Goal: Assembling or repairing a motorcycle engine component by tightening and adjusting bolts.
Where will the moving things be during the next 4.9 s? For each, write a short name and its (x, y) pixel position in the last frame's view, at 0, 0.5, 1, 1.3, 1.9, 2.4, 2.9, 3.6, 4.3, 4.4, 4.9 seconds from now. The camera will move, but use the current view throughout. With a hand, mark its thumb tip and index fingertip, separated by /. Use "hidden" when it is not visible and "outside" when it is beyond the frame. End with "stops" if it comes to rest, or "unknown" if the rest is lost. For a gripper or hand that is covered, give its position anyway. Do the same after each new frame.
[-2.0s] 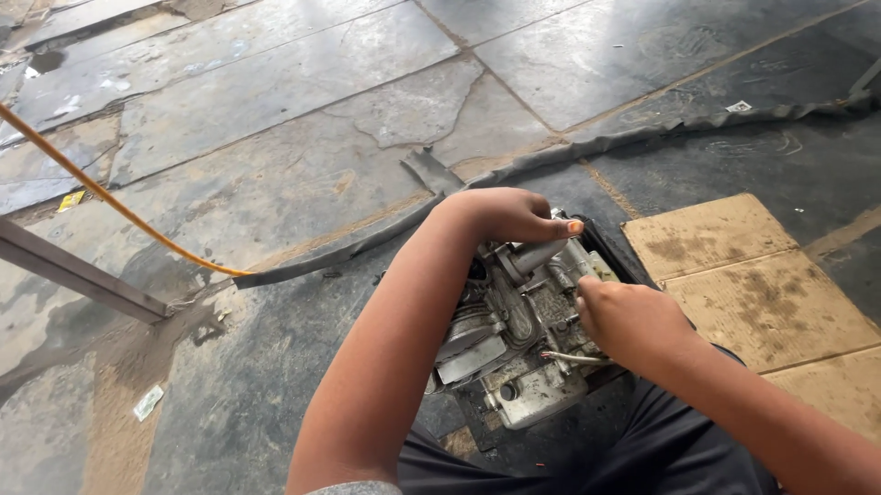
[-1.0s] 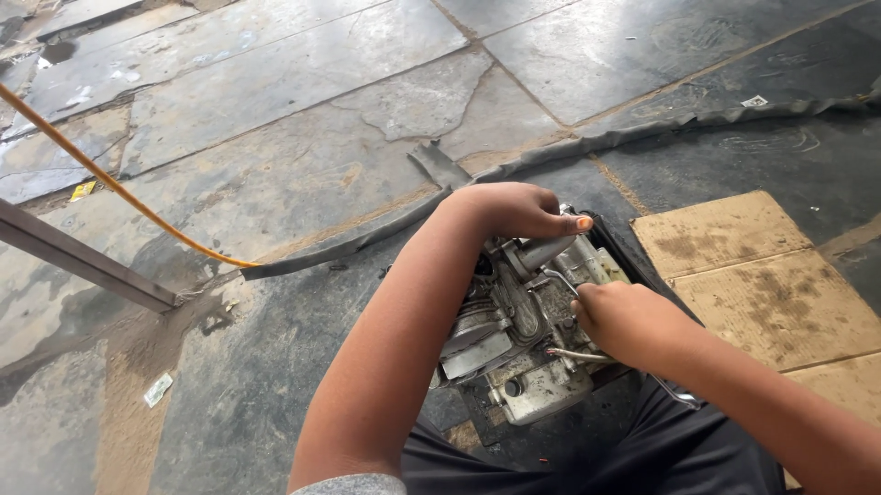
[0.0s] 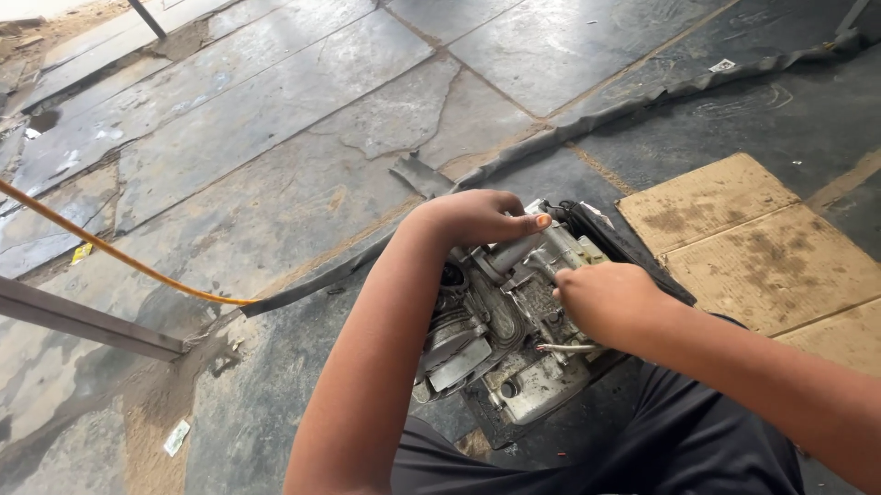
silver offset ring spanner: (595, 313) (586, 339) (574, 342) (593, 285) (586, 480) (567, 249) (541, 258) (439, 321) (427, 265) (423, 267) (456, 282)
left hand: (550, 223)/(519, 221) (549, 219)/(519, 220) (547, 215)/(519, 216) (541, 195)/(521, 197) (515, 155)/(510, 160) (515, 173)/(496, 221) (519, 210)/(490, 236) (497, 238)/(481, 241) (469, 208)/(444, 224) (464, 204)/(444, 212) (464, 211)/(459, 210)
right hand: (558, 293)/(578, 294) (552, 312)/(578, 314) (551, 313)/(570, 314) (571, 270)/(589, 280) outside/(596, 491) (600, 264)/(568, 233) (572, 271)/(570, 244) (499, 306)/(495, 351) (410, 138)/(453, 224) (391, 128)/(432, 212) (409, 227)/(432, 280)

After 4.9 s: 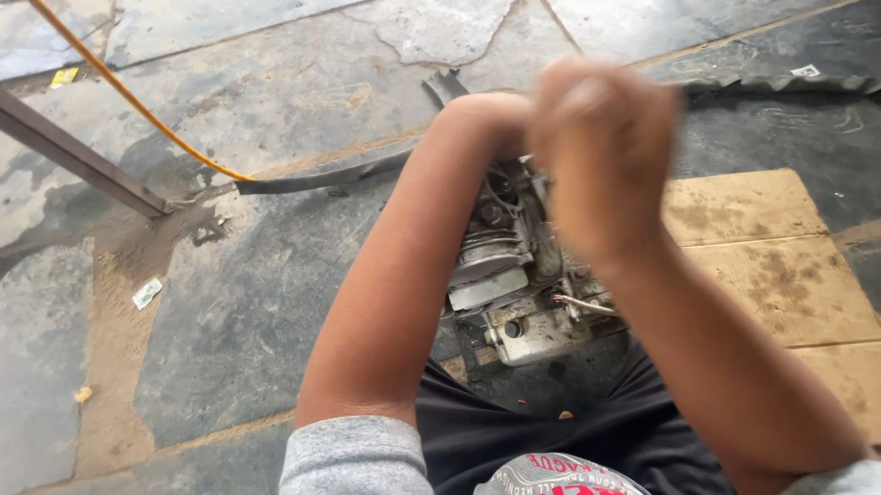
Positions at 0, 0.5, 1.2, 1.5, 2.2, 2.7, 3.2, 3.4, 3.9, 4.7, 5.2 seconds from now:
silver offset ring spanner: (582, 173) (594, 199) (616, 119) (607, 120) (754, 302) (753, 177) (633, 100) (635, 146) (639, 235) (658, 184) (643, 141)
left hand: (551, 130)/(539, 131) (553, 130)/(523, 137) (594, 83)/(582, 128) (603, 107)/(558, 161) (560, 184)/(552, 173) (589, 139)/(565, 167) (598, 124)/(570, 166) (596, 134)/(561, 164) (577, 177)/(560, 177) (601, 141)/(571, 151) (582, 150)/(572, 149)
right hand: (593, 82)/(573, 158) (728, 255)/(728, 296) outside/(728, 85) outside/(712, 87) (772, 320)/(841, 324) outside outside/(722, 23) (676, 135)/(660, 218) (748, 286)/(734, 311) (693, 204)/(693, 188) (674, 143)/(676, 133)

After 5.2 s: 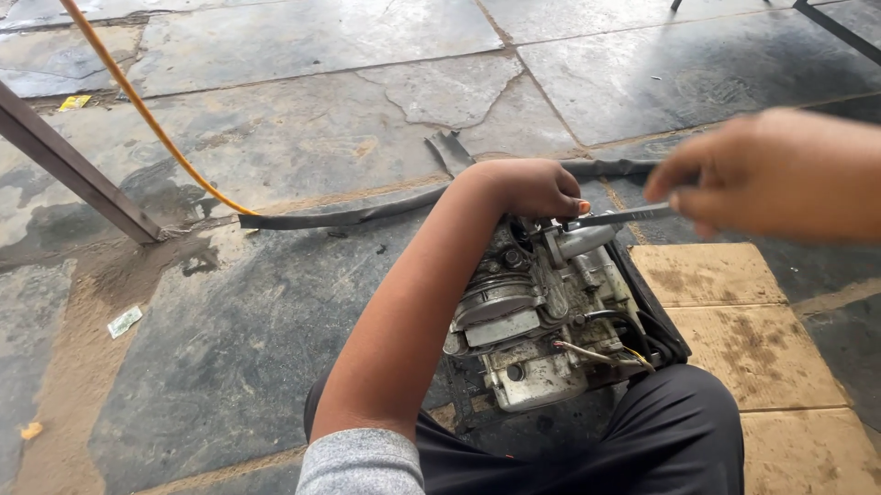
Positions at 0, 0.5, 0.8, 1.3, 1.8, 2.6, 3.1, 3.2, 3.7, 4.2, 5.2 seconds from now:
silver offset ring spanner: (647, 212) (675, 173) (654, 210) (645, 162) (632, 166) (622, 185) (617, 318) (602, 329) (608, 317) (652, 309) (608, 324)
left hand: (589, 213)/(576, 211) (586, 218)/(566, 225) (584, 219)/(566, 230) (599, 190)/(567, 226) (598, 201)/(576, 223) (590, 211)/(577, 221) (602, 231)/(575, 233) (597, 232)/(572, 234) (589, 233)/(556, 230) (597, 227)/(579, 231) (589, 234)/(565, 218)
right hand: (675, 216)/(674, 207) (702, 119)/(711, 101) (672, 166)/(678, 158) (678, 102)/(722, 95) (651, 98)/(695, 90) (644, 138)/(684, 132) (646, 375)/(664, 374) (634, 373)/(649, 372) (589, 296)/(581, 284) (628, 312)/(621, 296) (601, 319)/(614, 323)

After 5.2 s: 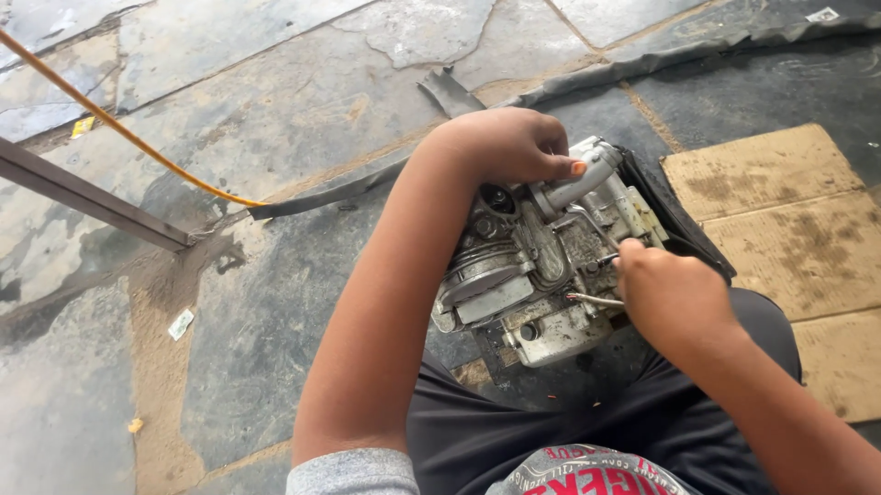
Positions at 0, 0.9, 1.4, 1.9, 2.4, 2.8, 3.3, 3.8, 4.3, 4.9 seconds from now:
silver offset ring spanner: (630, 268) (625, 271) (646, 254) (629, 264) (619, 252) (659, 262) (633, 282) (622, 249) (637, 272) (627, 248)
left hand: (585, 173)/(559, 156) (579, 168)/(556, 147) (579, 169)/(552, 151) (577, 164)/(553, 145) (570, 164)/(544, 146) (574, 169)/(550, 147) (574, 167)/(550, 146) (573, 167)/(548, 148) (563, 161)/(552, 147) (563, 163)/(549, 149)
right hand: (621, 264)/(638, 266) (620, 276)/(641, 277) (640, 258)/(658, 247) (633, 271)/(646, 264) (613, 245)/(622, 245) (643, 256)/(662, 258) (616, 273)/(642, 272) (605, 246)/(624, 243) (621, 270)/(643, 271) (615, 268)/(627, 263)

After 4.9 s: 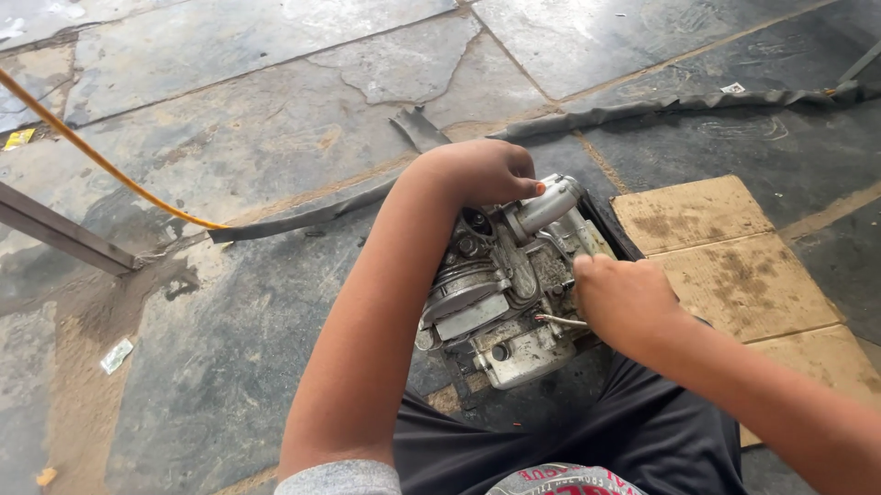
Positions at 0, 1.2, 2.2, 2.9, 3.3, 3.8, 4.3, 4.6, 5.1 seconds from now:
silver offset ring spanner: (595, 272) (603, 251) (593, 270) (595, 268) (601, 269) (592, 269) (591, 263) (611, 249) (584, 291)
left hand: (541, 194)/(527, 182) (548, 210)/(537, 198) (554, 205)/(539, 189) (556, 205)/(541, 190) (556, 204)/(544, 188) (555, 205)/(542, 191) (548, 206)/(537, 192) (549, 201)/(535, 189) (545, 200)/(532, 190)
right hand: (585, 290)/(595, 286) (587, 246)/(585, 220) (576, 271)/(561, 234) (575, 263)/(567, 234) (581, 258)/(583, 248) (568, 263)/(570, 255) (569, 246)/(565, 231) (587, 242)/(586, 224) (554, 263)/(559, 268)

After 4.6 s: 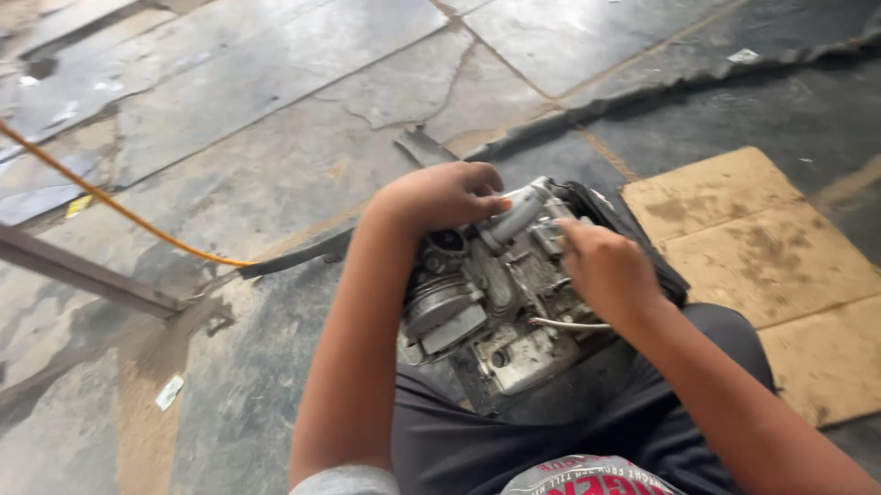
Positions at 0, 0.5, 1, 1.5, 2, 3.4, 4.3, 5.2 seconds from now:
silver offset ring spanner: (592, 247) (571, 293) (597, 303) (577, 269) (606, 268) (588, 282) (586, 269) (573, 274)
left hand: (512, 210)/(503, 198) (509, 209)/(501, 200) (511, 206)/(503, 196) (509, 212)/(502, 201) (512, 209)/(503, 193) (517, 212)/(506, 196) (513, 214)/(504, 196) (518, 253)/(501, 236)
right hand: (567, 244)/(565, 225) (537, 268)/(545, 273) (543, 258)/(555, 262) (546, 260)/(550, 242) (568, 232)/(571, 230) (556, 258)/(563, 250) (552, 258)/(566, 251) (547, 259)/(559, 262)

